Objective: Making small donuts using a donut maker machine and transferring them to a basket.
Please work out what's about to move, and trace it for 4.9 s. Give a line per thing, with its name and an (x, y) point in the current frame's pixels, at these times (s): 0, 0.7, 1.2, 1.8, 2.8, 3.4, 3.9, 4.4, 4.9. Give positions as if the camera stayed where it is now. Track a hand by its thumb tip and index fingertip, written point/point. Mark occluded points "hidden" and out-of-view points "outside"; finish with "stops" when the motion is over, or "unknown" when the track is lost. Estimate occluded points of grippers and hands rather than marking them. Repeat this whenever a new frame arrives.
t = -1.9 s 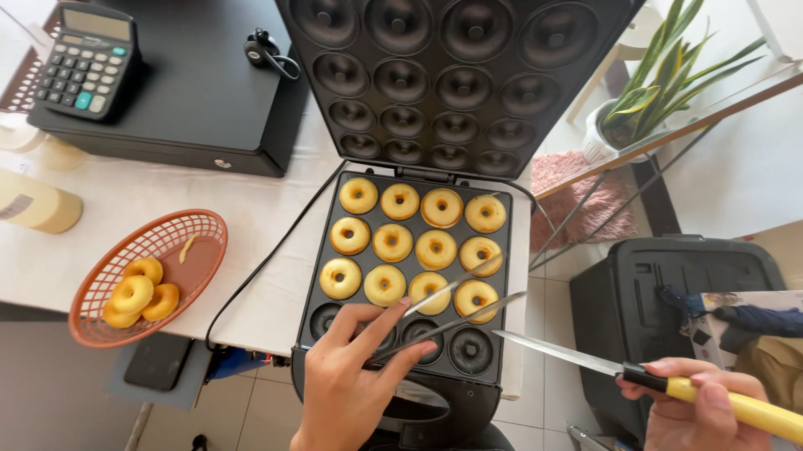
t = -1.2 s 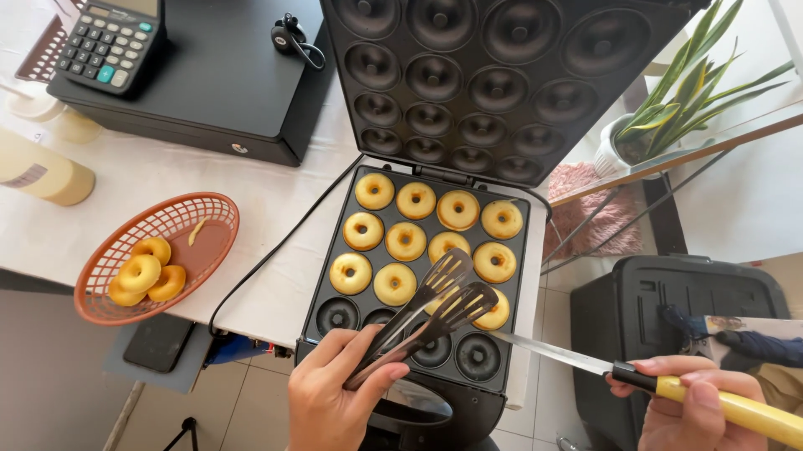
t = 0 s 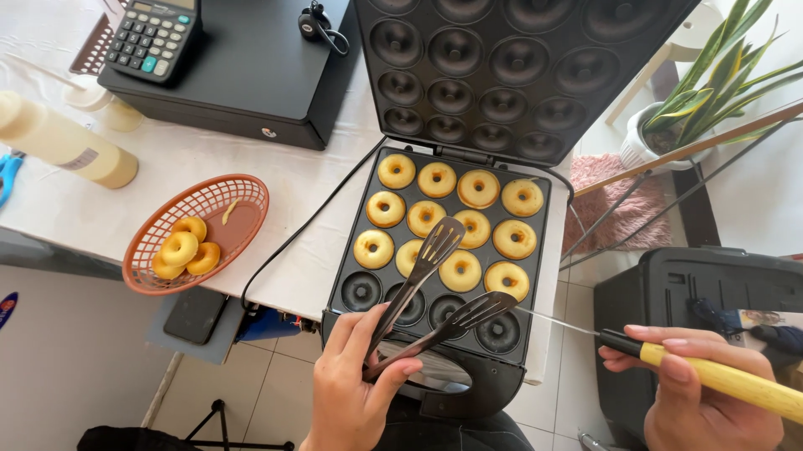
yellow-handled knife: (640, 348) (634, 362) (606, 367) (637, 347) (640, 351) (626, 355) (619, 355) (610, 351) (647, 278)
left hand: (422, 359)/(384, 307) (417, 362)/(384, 310) (416, 354)/(384, 303) (416, 356)/(381, 305) (419, 341)/(387, 293) (430, 341)/(394, 296) (431, 344)/(394, 298) (428, 345)/(391, 300) (423, 350)/(381, 304)
right hand: (679, 354)/(683, 341) (667, 367)/(665, 351) (638, 385)/(642, 364) (676, 343)/(689, 334) (676, 366)/(662, 362) (654, 365)/(641, 365) (644, 363)/(635, 363) (635, 354)/(630, 354) (684, 263)/(682, 269)

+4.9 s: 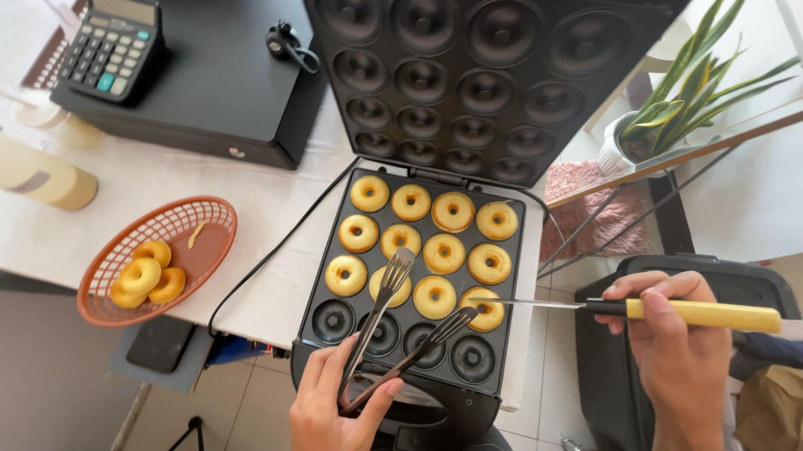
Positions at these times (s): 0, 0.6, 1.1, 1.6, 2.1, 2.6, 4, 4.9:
metal slotted tongs: (399, 332) (392, 341) (387, 334) (387, 328) (374, 324) (386, 323) (417, 342) (402, 337)
yellow-handled knife: (621, 308) (633, 287) (620, 274) (609, 265) (611, 265) (637, 291) (587, 401) (576, 410)
left hand: (396, 384)/(353, 335) (390, 394)/(343, 349) (388, 390)/(337, 343) (388, 383)/(338, 338) (375, 379)/(326, 335) (385, 380)/(336, 334) (411, 399)/(365, 336) (395, 394)/(353, 339)
right hand: (656, 294)/(654, 300) (665, 275)/(665, 285) (661, 261)/(668, 265) (638, 242)/(644, 250) (642, 246)/(651, 250) (694, 284)/(682, 296) (631, 402)/(611, 405) (613, 411)/(597, 414)

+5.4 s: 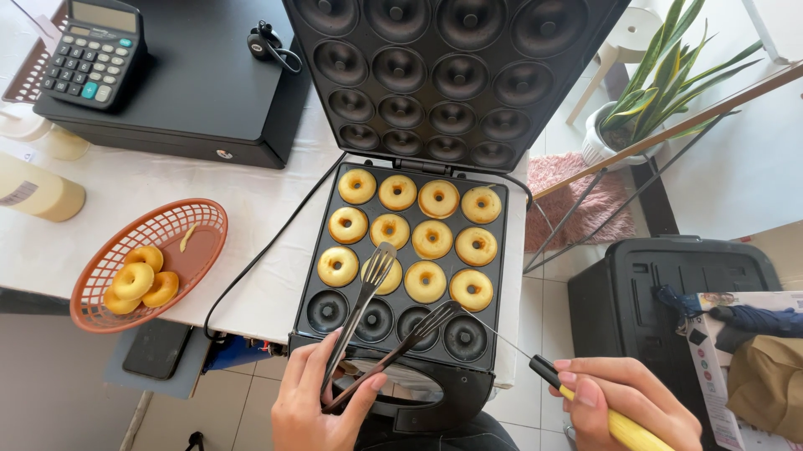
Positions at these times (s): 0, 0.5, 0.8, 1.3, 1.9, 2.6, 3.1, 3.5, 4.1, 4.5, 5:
metal slotted tongs: (384, 323) (392, 326) (393, 328) (392, 332) (383, 336) (379, 337) (381, 336) (381, 332) (381, 317) (393, 302) (385, 301)
yellow-handled knife: (556, 378) (559, 376) (546, 381) (535, 376) (537, 376) (544, 374) (602, 299) (593, 269) (594, 260) (570, 233) (562, 217)
left hand: (379, 377)/(335, 330) (388, 380)/(344, 329) (389, 381)/(344, 330) (387, 384)/(343, 333) (382, 387)/(337, 338) (377, 388)/(334, 339) (378, 386)/(335, 339) (379, 384)/(333, 337) (377, 369)/(332, 322) (386, 355)/(341, 305) (380, 353)/(335, 306)
right hand: (582, 376)/(571, 383) (592, 368)/(574, 375) (573, 381)/(567, 376) (557, 379)/(548, 386) (557, 379)/(547, 383) (571, 367)/(558, 374) (631, 302)/(628, 295) (633, 257)/(619, 251) (621, 244)/(616, 242) (585, 213)/(583, 213) (577, 190)/(572, 194)

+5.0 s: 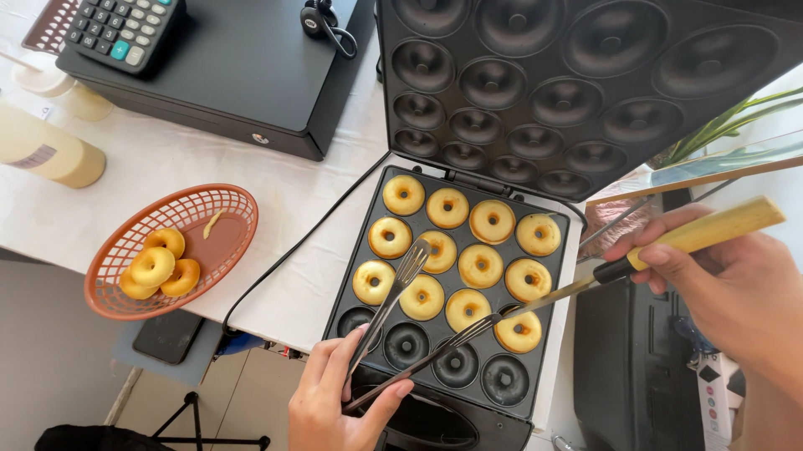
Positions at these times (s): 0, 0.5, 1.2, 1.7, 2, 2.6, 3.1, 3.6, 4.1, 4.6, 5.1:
metal slotted tongs: (415, 328) (415, 328) (425, 344) (421, 350) (422, 352) (415, 351) (417, 350) (412, 350) (411, 351) (424, 352) (457, 358)
yellow-handled knife: (627, 264) (666, 286) (671, 301) (673, 279) (667, 266) (643, 263) (653, 259) (650, 255) (640, 256) (709, 321) (670, 405)
left hand: (405, 385)/(360, 327) (404, 386)/(360, 326) (411, 403)/(371, 340) (410, 408)/(367, 346) (411, 411)/(370, 348) (403, 408)/(362, 342) (404, 408)/(363, 346) (402, 409)/(360, 348) (401, 408)/(360, 344) (409, 410)/(366, 350) (444, 414)/(400, 348)
right hand: (652, 238)/(644, 240) (728, 265)/(714, 266) (741, 267)/(700, 268) (721, 234)/(688, 244) (712, 215)/(678, 232) (670, 213)/(652, 221) (679, 209)/(666, 217) (677, 205)/(666, 214) (669, 206)/(658, 214) (794, 296)/(768, 293) (749, 405)/(698, 419)

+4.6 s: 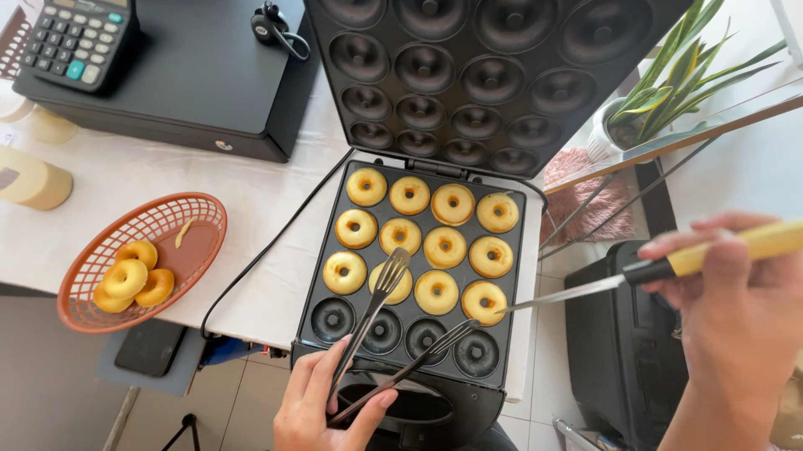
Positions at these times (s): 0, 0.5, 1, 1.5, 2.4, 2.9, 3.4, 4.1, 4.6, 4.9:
metal slotted tongs: (399, 335) (426, 334) (414, 333) (413, 334) (411, 339) (407, 338) (401, 339) stops
yellow-handled knife: (652, 272) (637, 361) (633, 353) (630, 373) (607, 405) (547, 412) (560, 412) (630, 318) (628, 308) (624, 309)
left hand: (389, 392)/(342, 337) (418, 388)/(371, 329) (407, 387)/(361, 330) (409, 389)/(361, 332) (405, 393)/(359, 336) (401, 394)/(354, 336) (396, 395)/(348, 339) (389, 401)/(343, 344) stops
right hand: (719, 237)/(701, 239) (705, 351)/(664, 372) (705, 341)/(658, 357) (670, 367)/(637, 359) (630, 423)/(608, 400) outside/(555, 435) (586, 439)/(598, 425) (663, 283)/(672, 287) (652, 271)/(677, 256) (645, 276)/(670, 255)

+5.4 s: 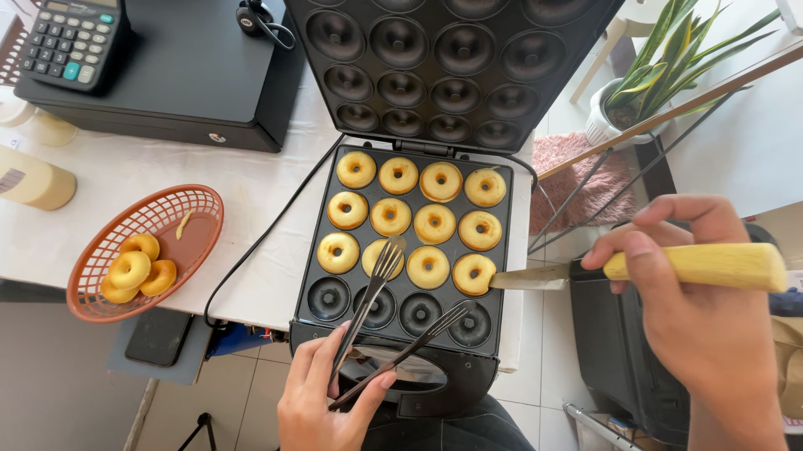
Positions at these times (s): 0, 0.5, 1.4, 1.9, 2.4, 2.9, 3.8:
metal slotted tongs: (393, 322) (396, 323) (406, 318) (408, 299) (410, 301) (404, 297) (388, 296)
yellow-handled knife: (609, 269) (620, 262) (602, 261) (605, 275) (588, 312) (594, 314) (565, 306)
golden mini donut: (474, 274) (466, 261) (448, 250) (452, 245) (447, 248) (438, 245) (430, 251)
left hand: (389, 377)/(343, 324) (394, 376)/(346, 323) (401, 365)/(357, 318) (395, 337)/(365, 307) (392, 335)/(371, 308) (383, 331)/(369, 313) (365, 331)/(357, 318)
right hand: (633, 234)/(652, 218) (652, 228)/(670, 211) (621, 250)/(612, 249) (635, 260)/(621, 256) (608, 297)/(604, 297) (624, 300)/(614, 306) (574, 293)/(575, 296)

